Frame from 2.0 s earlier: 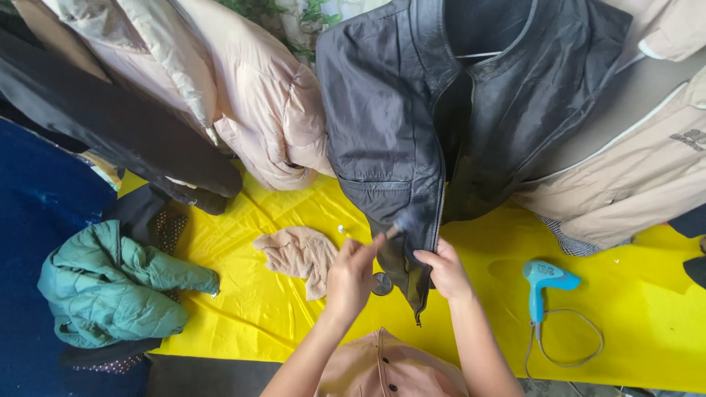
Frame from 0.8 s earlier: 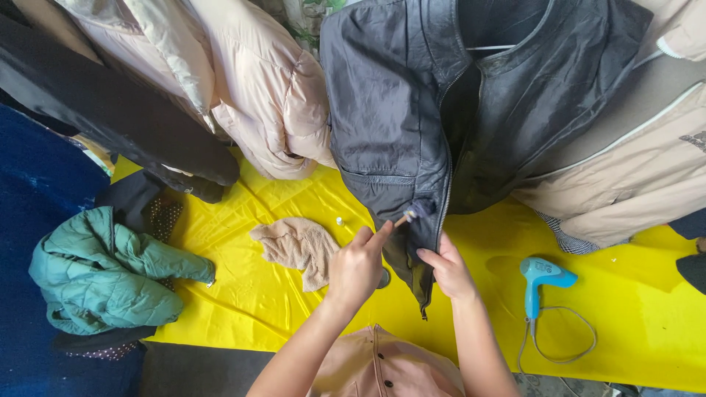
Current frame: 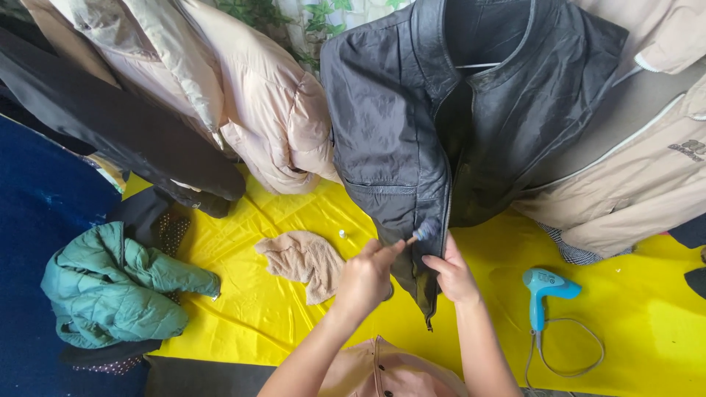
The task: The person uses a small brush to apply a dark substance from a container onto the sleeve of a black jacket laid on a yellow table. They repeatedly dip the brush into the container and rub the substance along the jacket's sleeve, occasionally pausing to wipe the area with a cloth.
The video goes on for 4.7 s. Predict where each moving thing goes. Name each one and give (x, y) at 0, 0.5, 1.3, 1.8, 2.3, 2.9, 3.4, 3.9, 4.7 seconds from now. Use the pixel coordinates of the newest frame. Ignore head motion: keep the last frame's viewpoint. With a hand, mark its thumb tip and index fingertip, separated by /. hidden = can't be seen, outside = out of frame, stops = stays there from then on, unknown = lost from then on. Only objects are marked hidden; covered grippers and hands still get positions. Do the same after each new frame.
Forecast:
small wooden-handled dauber brush: (414, 238) (400, 238) (378, 262) (357, 248) (352, 263) (353, 244) (376, 254) (367, 238) (420, 288)
black leather jacket: (450, 121) (449, 126) (434, 132) (424, 129) (423, 127) (424, 123) (440, 122) (436, 124) (440, 115)
left hand: (387, 258)/(401, 248) (379, 264)/(390, 247) (345, 288)/(363, 263) (339, 277)/(347, 254) (322, 288)/(338, 264) (335, 268)/(346, 249) (347, 271)/(362, 257) (347, 262)/(365, 250) (415, 302)/(421, 295)
right hand: (422, 260)/(431, 224) (419, 259)/(420, 240) (398, 273)/(400, 254) (388, 276)/(392, 254) (386, 273)/(390, 255) (387, 270)/(395, 242) (397, 267)/(403, 243) (402, 262)/(410, 233) (438, 219)/(442, 225)

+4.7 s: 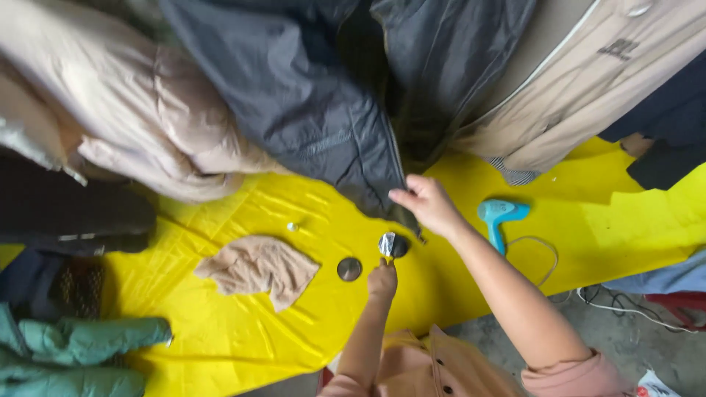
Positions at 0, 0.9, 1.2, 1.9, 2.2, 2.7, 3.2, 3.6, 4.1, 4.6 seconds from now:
small wooden-handled dauber brush: (387, 257) (390, 262) (349, 283) (336, 245) (349, 258) (355, 257) (353, 228) (351, 221) (357, 213) (362, 234)
black leather jacket: (359, 72) (360, 75) (365, 77) (359, 85) (359, 82) (360, 84) (363, 89) stops
left hand: (386, 273)/(390, 264) (386, 274)/(394, 256) (346, 307)/(348, 291) (292, 299)/(312, 265) (312, 305)/(326, 278) (322, 284)/(332, 273) (318, 248)/(327, 243) (321, 237)/(328, 233) (317, 235)/(325, 227) (329, 249)/(334, 243)
right hand: (389, 195)/(394, 200) (380, 207)/(372, 197) (377, 228)/(367, 212) (371, 259)/(356, 233) (369, 254)/(359, 231) (373, 258)/(361, 228) (371, 263)/(359, 223) (372, 263)/(364, 221) (377, 263)/(367, 220) (379, 260)/(368, 219)

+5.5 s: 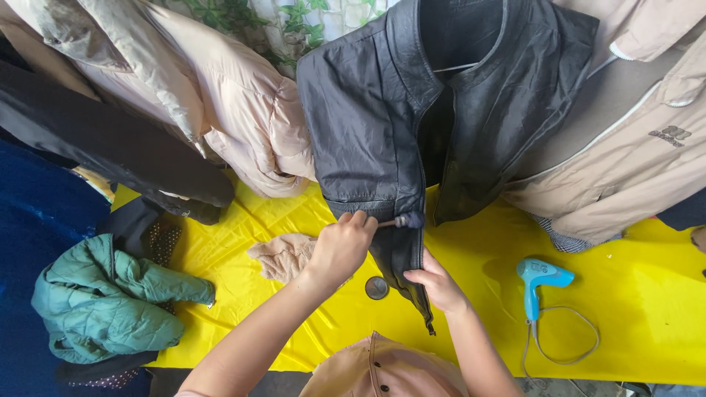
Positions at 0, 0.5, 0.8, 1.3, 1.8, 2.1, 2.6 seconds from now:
small wooden-handled dauber brush: (393, 223) (398, 219) (399, 217) (383, 225) (388, 239) (387, 241) (395, 239)
left hand: (364, 244)/(367, 232) (370, 245)/(372, 230) (373, 230)/(373, 224) (351, 236)/(358, 233) (362, 240)/(369, 235) (362, 246)/(371, 240) (372, 242)/(376, 241)
right hand: (401, 275)/(401, 237) (405, 272)/(406, 234) (405, 270)/(404, 234) (410, 261)/(405, 241) stops

